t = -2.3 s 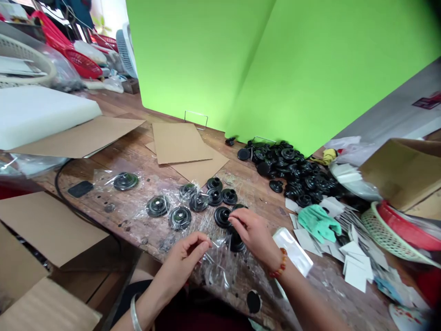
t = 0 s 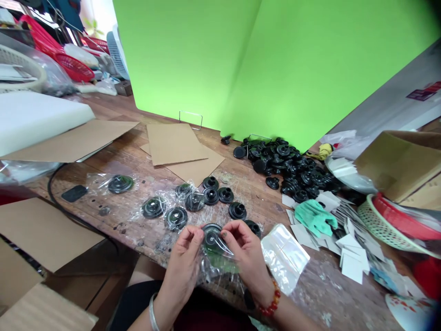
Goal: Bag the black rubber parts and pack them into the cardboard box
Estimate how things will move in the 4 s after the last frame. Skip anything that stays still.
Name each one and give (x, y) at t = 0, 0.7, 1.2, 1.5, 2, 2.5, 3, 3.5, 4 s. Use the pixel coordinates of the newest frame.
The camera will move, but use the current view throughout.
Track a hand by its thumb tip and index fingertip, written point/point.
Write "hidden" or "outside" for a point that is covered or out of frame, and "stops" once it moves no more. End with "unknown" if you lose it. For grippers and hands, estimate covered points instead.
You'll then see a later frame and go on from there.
black rubber disc: (214, 239) (214, 243) (188, 213) (193, 217) stops
black rubber disc: (232, 236) (232, 236) (232, 236) (232, 236) (232, 236) (232, 236) (232, 236) (237, 216) (228, 252)
clear plastic bag: (217, 264) (220, 247) (190, 207) (190, 212) stops
clear plastic bag: hidden hidden hidden (275, 254) (214, 283) (214, 283) (216, 301) (223, 268) (229, 288)
left hand: (203, 231)/(200, 241) (215, 245)/(215, 252) (200, 210)/(191, 196) (231, 253)/(237, 236) (232, 256)/(232, 245) (211, 251)/(203, 272) (196, 241)/(201, 267) (223, 258)/(225, 264) (226, 254)/(225, 258)
right hand: (223, 230)/(224, 234) (240, 225)/(240, 227) (279, 250)/(276, 247) (282, 246)/(283, 255) (218, 296)/(219, 300) (211, 258)/(212, 266) (224, 258)/(229, 263) (243, 220)/(240, 210) (227, 246)/(224, 242)

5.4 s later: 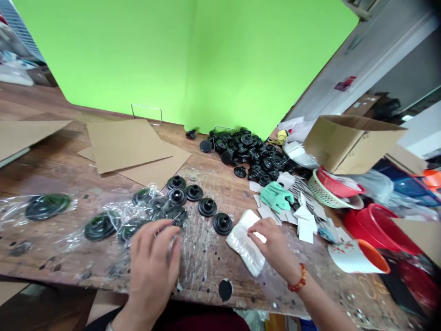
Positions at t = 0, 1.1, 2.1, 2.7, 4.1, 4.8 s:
black rubber disc: (176, 196) (176, 196) (176, 196) (176, 196) (192, 232) (186, 248)
clear plastic bag: hidden (246, 239) (187, 271) (178, 302) (187, 263) (184, 293)
left hand: (178, 238)/(177, 226) (196, 254)/(198, 252) (182, 249)/(178, 243) (156, 282)/(155, 273) (182, 241)/(183, 242) (180, 239)/(176, 239)
right hand: (250, 232)/(249, 234) (254, 225)/(251, 232) (191, 242)/(194, 259) (188, 233)/(199, 258) (188, 230)/(194, 224) (195, 243)/(193, 236)

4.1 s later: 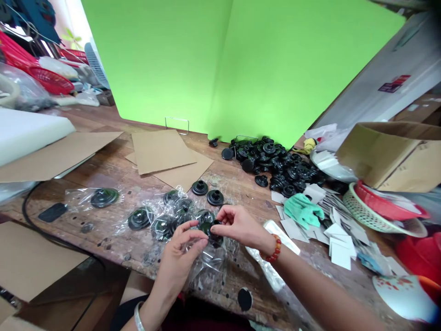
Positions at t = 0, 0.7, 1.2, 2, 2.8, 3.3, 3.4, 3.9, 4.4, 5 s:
black rubber disc: (214, 234) (209, 247) (211, 248) (213, 254) (204, 203) (200, 202) stops
black rubber disc: (200, 188) (200, 188) (200, 188) (200, 188) (200, 188) (200, 188) (200, 188) (200, 188) (199, 188) (215, 229)
clear plastic bag: (209, 262) (207, 289) (217, 284) (217, 293) (206, 207) (200, 204) stops
clear plastic bag: hidden hidden hidden hidden (181, 238) (193, 262) (196, 286) (218, 282) (212, 258) (207, 257)
left hand: (206, 240)/(206, 241) (206, 237)/(201, 237) (204, 238)/(204, 244) (206, 240)/(203, 243) (165, 224)/(174, 217) (189, 238)/(184, 249) (193, 241)/(189, 255) (190, 234)/(195, 249) (203, 240)/(201, 242) (205, 241)/(209, 238)
right hand: (212, 230)/(217, 226) (218, 244)/(216, 237) (221, 234)/(216, 229) (221, 238)/(213, 241) (226, 200)/(217, 205) (198, 223)/(192, 211) (194, 248)/(191, 234) (225, 252)/(227, 246) (203, 185)/(196, 187) (212, 220)/(216, 223)

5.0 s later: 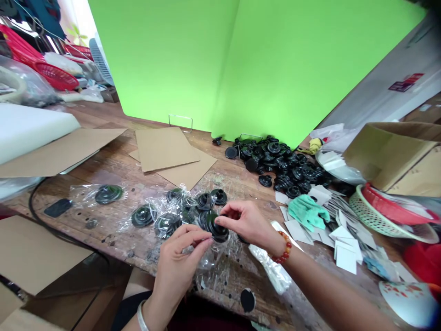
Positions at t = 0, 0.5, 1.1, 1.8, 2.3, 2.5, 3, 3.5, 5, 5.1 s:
black rubber disc: (218, 229) (210, 239) (212, 247) (208, 265) (209, 283) (226, 236) (193, 182) (188, 191) stops
clear plastic bag: (210, 257) (203, 274) (219, 271) (210, 301) (208, 293) (225, 244) (191, 185) (187, 192) stops
clear plastic bag: hidden hidden hidden hidden hidden hidden hidden (269, 252) (214, 304) (224, 306)
left hand: (208, 241)/(212, 238) (205, 232)/(203, 237) (206, 234)/(208, 234) (204, 239)/(204, 245) (216, 250)/(218, 259) (220, 243)/(221, 247) (195, 184)/(192, 185) (228, 257)/(232, 254) (207, 254)/(208, 265) (208, 257)/(207, 268)
right hand: (215, 220)/(219, 223) (213, 238)/(217, 240) (223, 236)/(226, 241) (220, 250)/(216, 258) (227, 254)/(220, 262) (240, 239)/(232, 242) (272, 241)/(270, 244) (273, 240)/(272, 251) (230, 255)/(240, 292) (238, 245)/(237, 275)

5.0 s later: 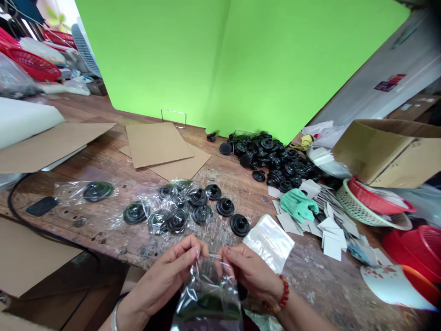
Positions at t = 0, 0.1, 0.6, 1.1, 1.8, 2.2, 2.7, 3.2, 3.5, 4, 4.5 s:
black rubber disc: (240, 224) (240, 224) (237, 210) (226, 239) (216, 254) (218, 257) (217, 262) (223, 264) (222, 264) (220, 273) (214, 235)
clear plastic bag: (209, 294) (218, 296) (223, 257) (221, 275) (210, 277) (208, 279) (206, 295) (219, 291) (227, 298) (217, 296) (221, 228)
left hand: (202, 247)/(202, 258) (203, 250)/(202, 260) (219, 255)/(225, 260) (222, 250)/(223, 254) (216, 240)/(210, 244) (215, 240)/(208, 246) (214, 245)/(207, 252) (219, 256)/(212, 261) (215, 255)/(213, 263) (211, 246)/(207, 255) (226, 212)/(225, 217)
right hand: (224, 248)/(234, 282) (232, 238)/(231, 267) (243, 215)/(241, 208) (233, 245)/(225, 236) (225, 257)/(229, 262) (230, 247)/(233, 253) (233, 247)/(230, 252) (229, 243)/(227, 253) (230, 244)/(225, 250) (231, 251)/(227, 261) (265, 217)/(262, 218)

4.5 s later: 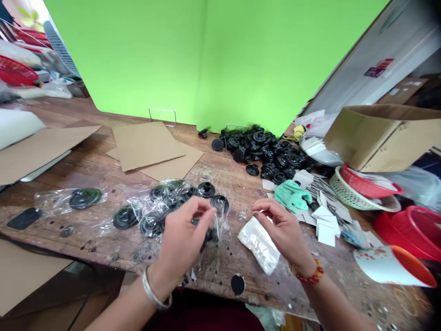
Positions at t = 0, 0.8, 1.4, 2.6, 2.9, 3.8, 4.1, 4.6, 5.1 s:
black rubber disc: (205, 234) (187, 179) stops
black rubber disc: (219, 204) (219, 204) (219, 204) (219, 204) (219, 204) (215, 197) (213, 225) (211, 240) (211, 241)
clear plastic bag: (212, 225) (188, 182) stops
clear plastic bag: hidden (257, 238) (257, 236) (209, 260) (217, 287) (219, 237) (212, 254) (217, 260) (216, 260)
left hand: (214, 210)/(214, 214) (220, 239)/(223, 237) (239, 244)/(245, 237) (209, 245)/(208, 246) (214, 250)/(212, 269) (215, 242)/(216, 248) (211, 235)/(213, 236) (206, 228)/(203, 231) (205, 228)/(203, 232)
right hand: (256, 211)/(253, 212) (260, 226)/(259, 235) (259, 226)/(259, 230) (214, 245)/(217, 262) (220, 240)/(227, 270) (224, 195)/(219, 193) (216, 221)/(217, 221) (219, 234)/(220, 237) (218, 237)/(223, 244)

